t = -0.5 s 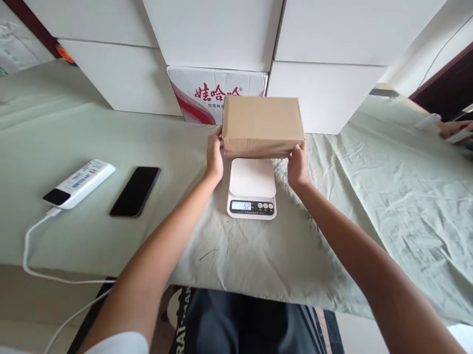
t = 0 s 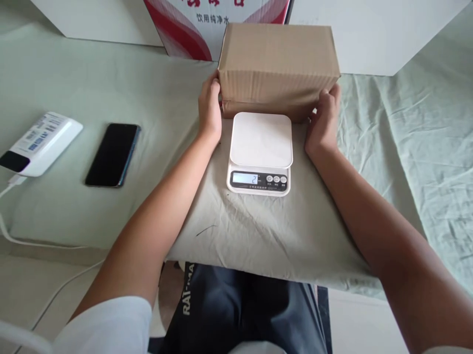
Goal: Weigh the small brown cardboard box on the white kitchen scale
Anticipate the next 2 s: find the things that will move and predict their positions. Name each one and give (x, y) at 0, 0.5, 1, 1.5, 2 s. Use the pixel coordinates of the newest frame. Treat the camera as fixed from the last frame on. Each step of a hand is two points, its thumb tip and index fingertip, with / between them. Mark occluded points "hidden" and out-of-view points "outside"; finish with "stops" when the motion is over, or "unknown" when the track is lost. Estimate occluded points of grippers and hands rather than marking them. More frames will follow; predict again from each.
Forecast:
right hand: (321, 96)/(317, 88) (319, 97)/(323, 80) (322, 98)/(330, 79) (318, 97)/(338, 73) (288, 167)/(312, 112)

